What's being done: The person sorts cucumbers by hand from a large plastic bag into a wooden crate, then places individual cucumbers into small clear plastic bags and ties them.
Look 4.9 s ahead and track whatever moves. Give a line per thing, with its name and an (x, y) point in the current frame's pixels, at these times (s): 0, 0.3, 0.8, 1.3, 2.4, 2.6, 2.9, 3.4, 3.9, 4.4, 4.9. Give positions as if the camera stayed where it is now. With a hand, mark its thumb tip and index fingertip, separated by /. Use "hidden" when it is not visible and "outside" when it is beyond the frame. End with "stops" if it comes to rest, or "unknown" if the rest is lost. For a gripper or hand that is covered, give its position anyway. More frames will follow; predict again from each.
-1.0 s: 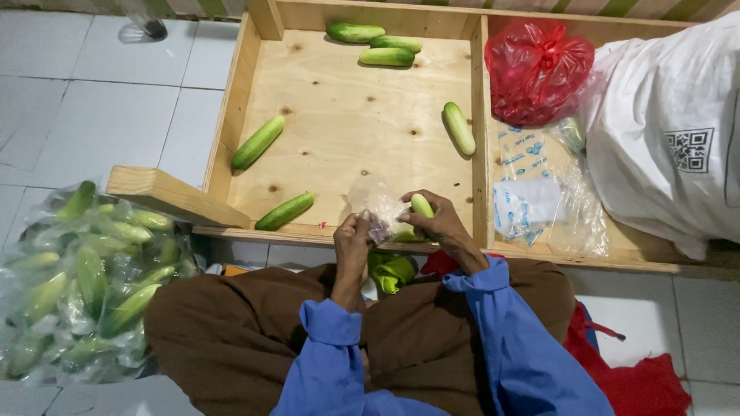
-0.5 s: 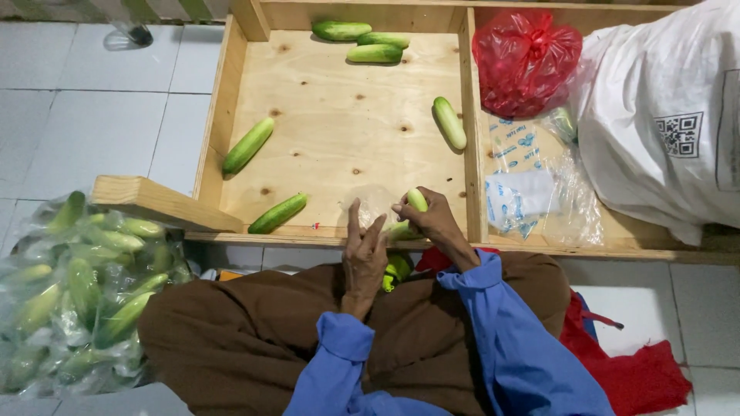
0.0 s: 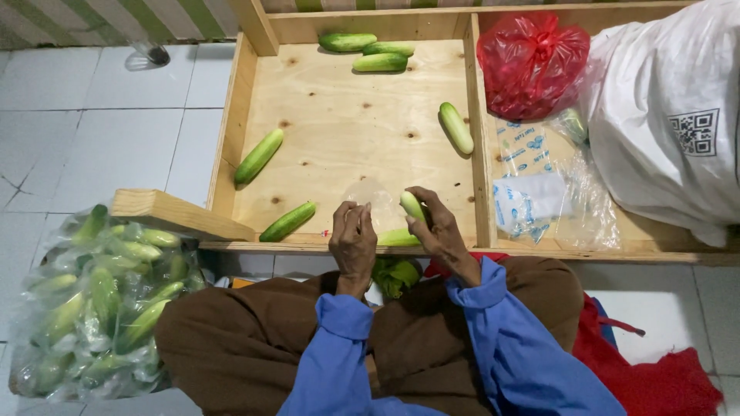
small clear plastic bag: (368, 201) (372, 197) (356, 215) (359, 215) (363, 220) (363, 224) (364, 235) (367, 244) (365, 249) (364, 253) (363, 255)
small pale green cucumber: (412, 208) (390, 215) (386, 225) (386, 236) (366, 230) (364, 235) (361, 239) (361, 241) (358, 244) stops
left hand: (367, 207)/(366, 207) (371, 205)/(371, 207) (387, 231)/(387, 231) (374, 236)/(377, 234) (366, 248)/(369, 241) (365, 256)/(363, 245) (354, 265)/(354, 252) (353, 273)/(345, 256) (345, 276)/(348, 259) (343, 275)/(346, 261) (359, 279)/(347, 251)
right hand: (410, 216)/(407, 195) (396, 226)/(387, 200) (391, 236)/(390, 218) (383, 244)/(396, 231) (385, 248)/(392, 247) (385, 255)/(387, 256) (379, 268)/(381, 271) (380, 278)/(382, 281) (387, 274)/(386, 272) (383, 274)/(377, 251) (398, 266)/(386, 254)

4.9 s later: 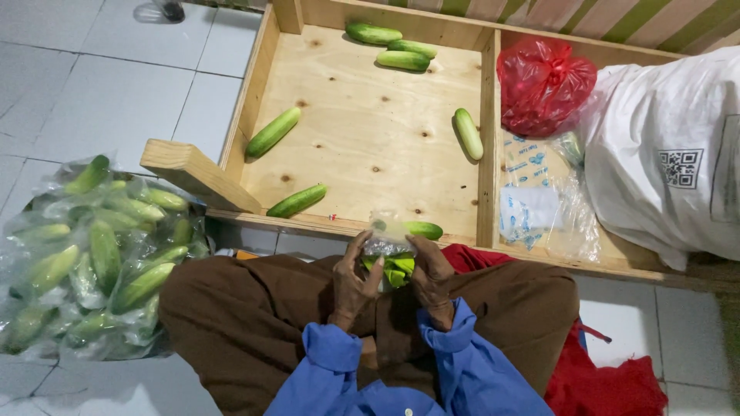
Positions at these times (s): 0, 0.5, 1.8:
small clear plastic bag: (386, 236) (397, 219) (393, 235)
left hand: (381, 258)/(373, 229) (378, 211)/(383, 211) (402, 235)/(399, 227)
right hand: (416, 250)/(408, 237) (422, 224)/(422, 206) (428, 294)/(443, 282)

